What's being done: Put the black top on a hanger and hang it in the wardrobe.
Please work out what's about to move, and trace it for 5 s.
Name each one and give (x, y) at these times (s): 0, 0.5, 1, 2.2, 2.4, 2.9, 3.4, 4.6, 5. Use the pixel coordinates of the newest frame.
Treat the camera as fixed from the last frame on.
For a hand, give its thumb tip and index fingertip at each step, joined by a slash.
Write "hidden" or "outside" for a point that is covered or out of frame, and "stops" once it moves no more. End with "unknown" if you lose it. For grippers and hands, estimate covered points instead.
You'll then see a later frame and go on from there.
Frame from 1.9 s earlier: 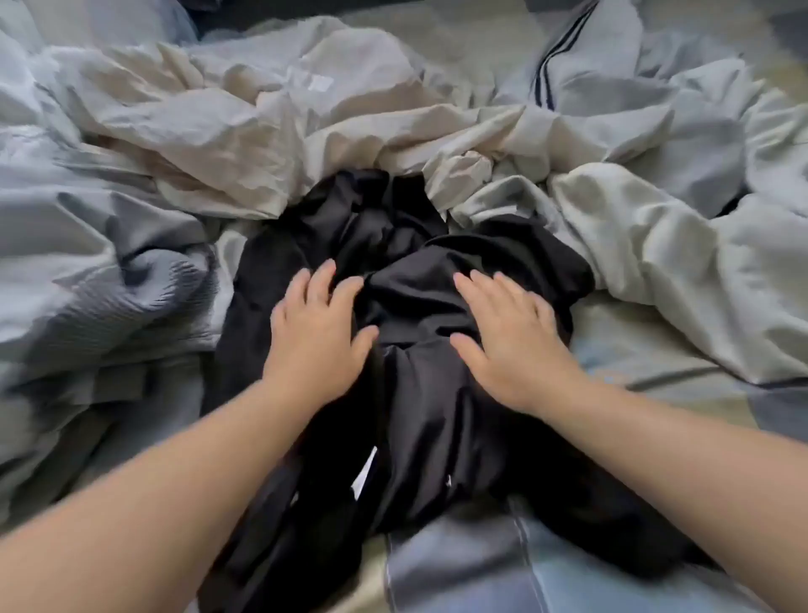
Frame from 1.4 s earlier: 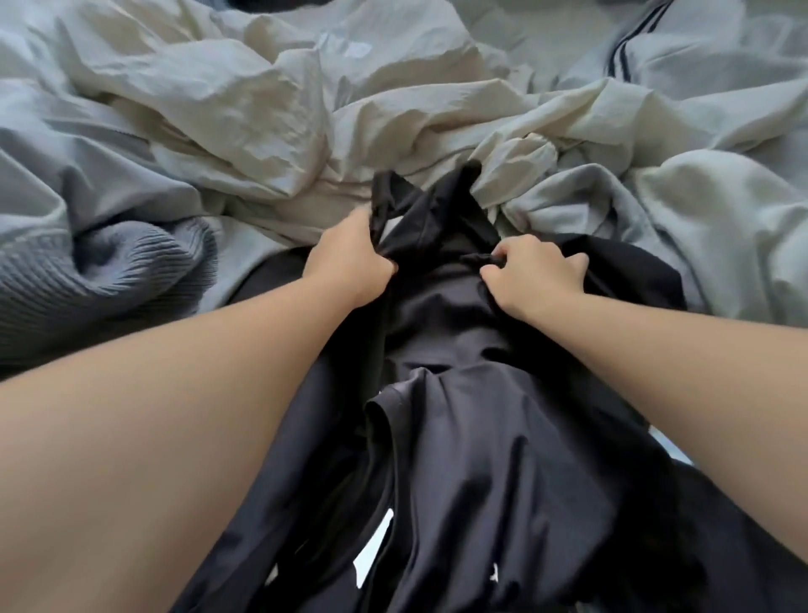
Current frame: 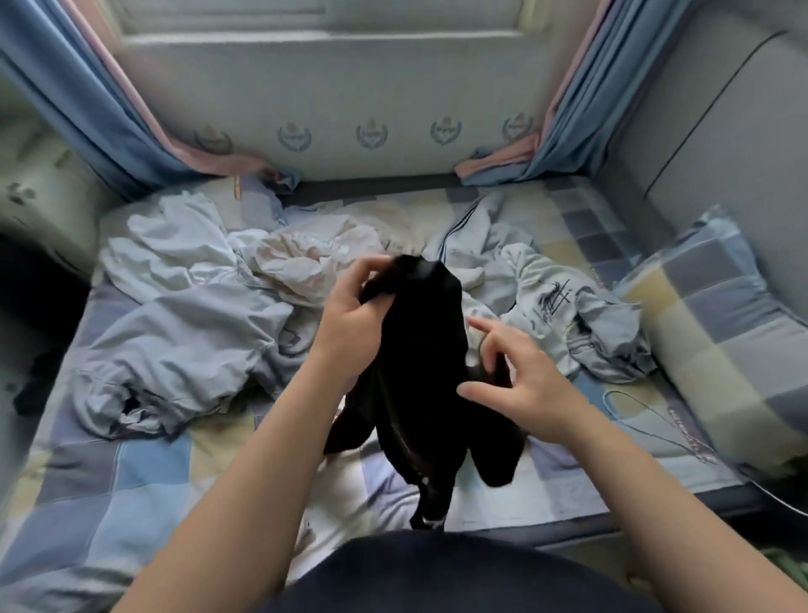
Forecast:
black long-sleeved top: (420, 373) (426, 353) (424, 360) (465, 382) (468, 379) (468, 348) (496, 406) (497, 380) (504, 388)
left hand: (395, 294)/(407, 268) (442, 178)/(460, 186) (372, 197)/(385, 197) (451, 257)/(470, 265) (460, 233)/(476, 243) (415, 205)/(424, 199) (513, 360)/(502, 332) (487, 375)/(470, 363) (453, 350)/(458, 341)
right hand: (458, 390)/(486, 366) (441, 351)/(434, 323) (485, 349)/(489, 360) (451, 360)/(461, 331) (475, 328)/(474, 334) (517, 344)/(534, 367) (524, 251)/(512, 261) (532, 306)/(512, 304) (563, 353)/(541, 356)

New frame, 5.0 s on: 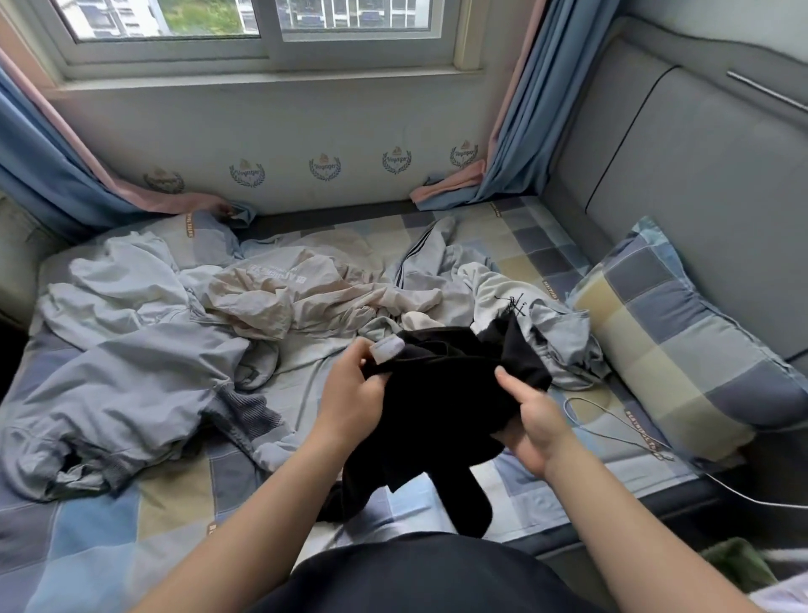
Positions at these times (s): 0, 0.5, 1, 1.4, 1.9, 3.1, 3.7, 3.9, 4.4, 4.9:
black long-sleeved top: (436, 411) (391, 450) (402, 458) (346, 504) outside hidden hidden hidden hidden hidden
left hand: (385, 376)/(387, 367) (374, 381)/(389, 367) (383, 429)/(358, 414) (316, 419)/(329, 412) outside unknown
right hand: (491, 371)/(474, 375) (422, 407)/(407, 357) (416, 376)/(446, 383) (400, 460)/(416, 485) outside unknown

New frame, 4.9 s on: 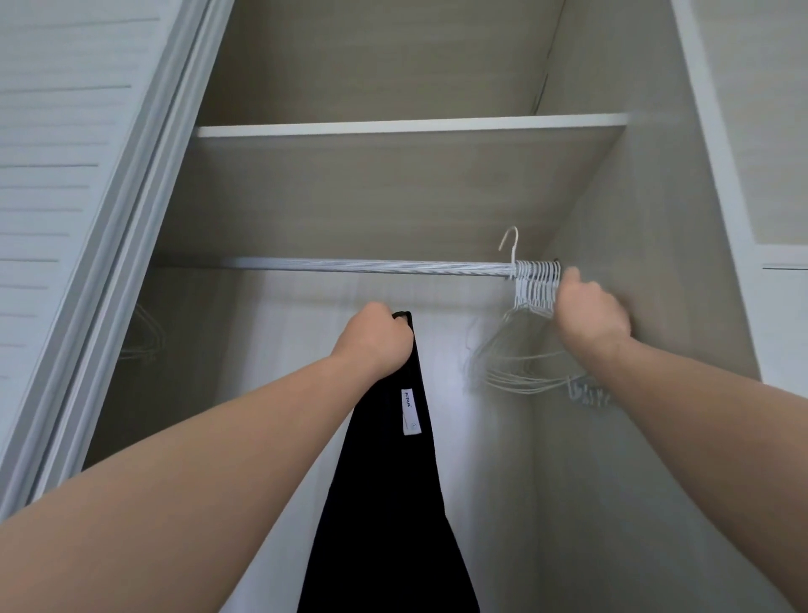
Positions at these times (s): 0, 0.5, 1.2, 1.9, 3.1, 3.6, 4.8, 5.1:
black long-sleeved top: (389, 499) (418, 542) hidden hidden hidden hidden hidden hidden
white wire hanger: (524, 331) (564, 299) hidden hidden hidden hidden hidden hidden
left hand: (394, 318)/(391, 339) (430, 291)/(424, 322) outside unknown
right hand: (585, 296)/(575, 288) (663, 311)/(631, 319) unknown

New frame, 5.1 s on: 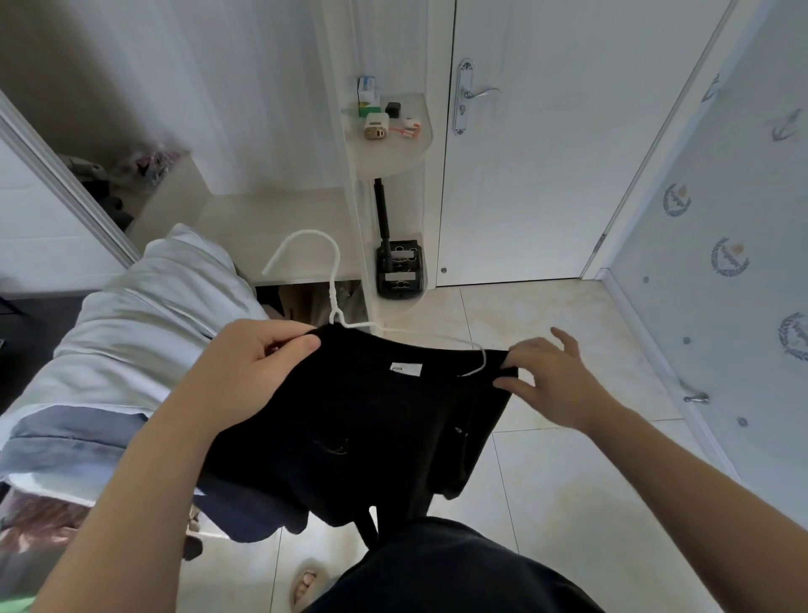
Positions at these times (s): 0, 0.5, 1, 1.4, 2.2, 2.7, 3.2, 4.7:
black long-sleeved top: (360, 430) (397, 428) (448, 411) (438, 406) (434, 420) (410, 397) (392, 368) (380, 311)
white wire hanger: (343, 329) (438, 314) (498, 309) (510, 300) (462, 313) (409, 266) (380, 245) (376, 144)
left hand: (317, 337)/(324, 354) (402, 357)/(413, 347) (345, 329)/(374, 331) (312, 338)/(324, 326) (341, 321)/(350, 311) (285, 298)/(295, 283) (272, 292)/(280, 277) (239, 182)/(253, 187)
right hand: (497, 379)/(503, 377) (426, 334)/(442, 341) (484, 301)/(494, 324) (498, 292)/(505, 317) (452, 313)/(460, 333) (533, 356)/(539, 361) (547, 291)/(549, 287) (467, 208)/(482, 230)

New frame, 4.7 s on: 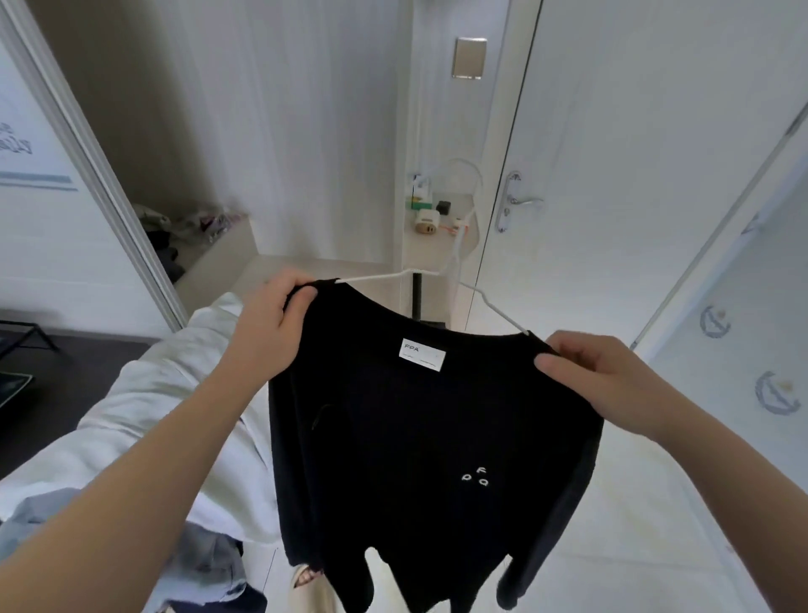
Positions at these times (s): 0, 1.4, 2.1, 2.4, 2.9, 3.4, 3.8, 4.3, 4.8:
black long-sleeved top: (429, 449) outside outside outside outside outside outside outside outside
white wire hanger: (448, 278) outside outside outside outside outside outside outside outside
left hand: (308, 290)/(319, 294) outside outside outside outside outside outside outside outside
right hand: (534, 356)/(549, 383) outside outside outside outside outside outside outside outside

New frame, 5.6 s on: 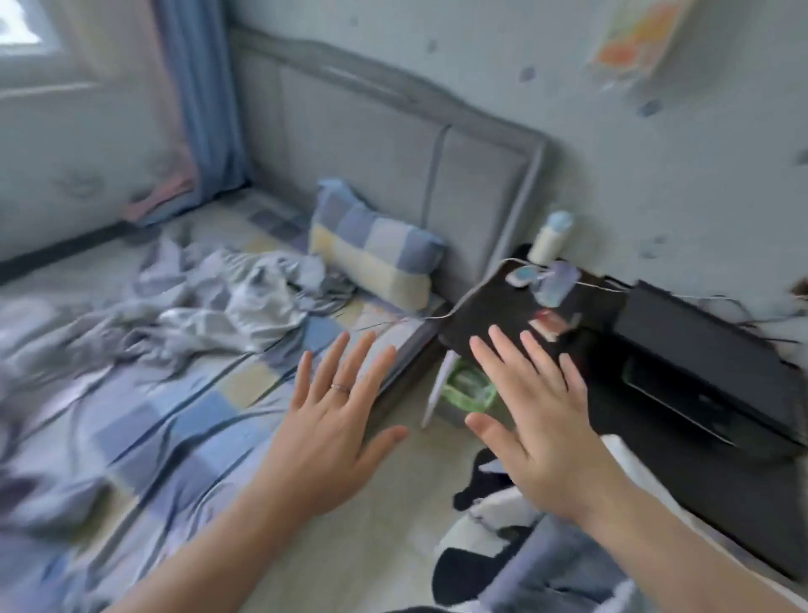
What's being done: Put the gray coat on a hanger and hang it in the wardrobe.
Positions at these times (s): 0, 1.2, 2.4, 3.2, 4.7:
gray coat with ribbed cuffs: (38, 518) (38, 518) outside outside outside
left hand: (404, 422)/(387, 347) (51, 514)/(16, 516) outside outside outside
right hand: (475, 409)/(473, 338) (107, 416)/(96, 401) outside (1, 536)/outside outside

